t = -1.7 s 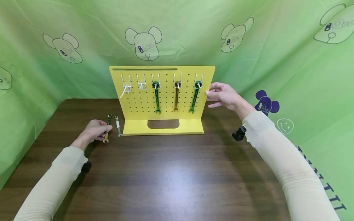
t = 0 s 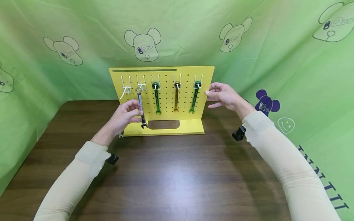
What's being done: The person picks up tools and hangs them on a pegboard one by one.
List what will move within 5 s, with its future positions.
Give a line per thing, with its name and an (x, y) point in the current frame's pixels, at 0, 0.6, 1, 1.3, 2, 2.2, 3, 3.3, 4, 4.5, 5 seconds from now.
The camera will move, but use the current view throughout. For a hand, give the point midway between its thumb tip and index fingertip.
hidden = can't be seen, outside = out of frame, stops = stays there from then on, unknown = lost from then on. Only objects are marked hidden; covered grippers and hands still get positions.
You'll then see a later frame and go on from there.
larger silver combination wrench: (142, 108) (143, 108) (145, 108) (144, 104) (143, 100) stops
small silver wrench with white label: (119, 127) (119, 127) (119, 127) (119, 127) (119, 127) (119, 127) (119, 127) (119, 127) (114, 129) (110, 131) (110, 128)
left hand: (151, 111) (152, 109) (155, 110) (157, 112) (156, 109) (155, 112) (122, 123) (124, 123) (123, 126) (122, 126) (122, 122)

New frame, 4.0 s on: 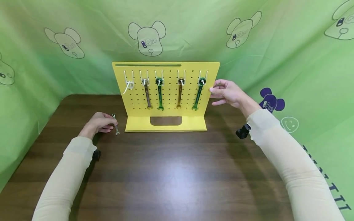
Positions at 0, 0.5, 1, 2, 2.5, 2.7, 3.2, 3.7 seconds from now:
small silver wrench with white label: (116, 125) (112, 126) (113, 124) (124, 109) (128, 105) (129, 103) (130, 98) (131, 96)
left hand: (125, 121) (124, 122) (124, 118) (134, 105) (140, 104) (142, 105) stops

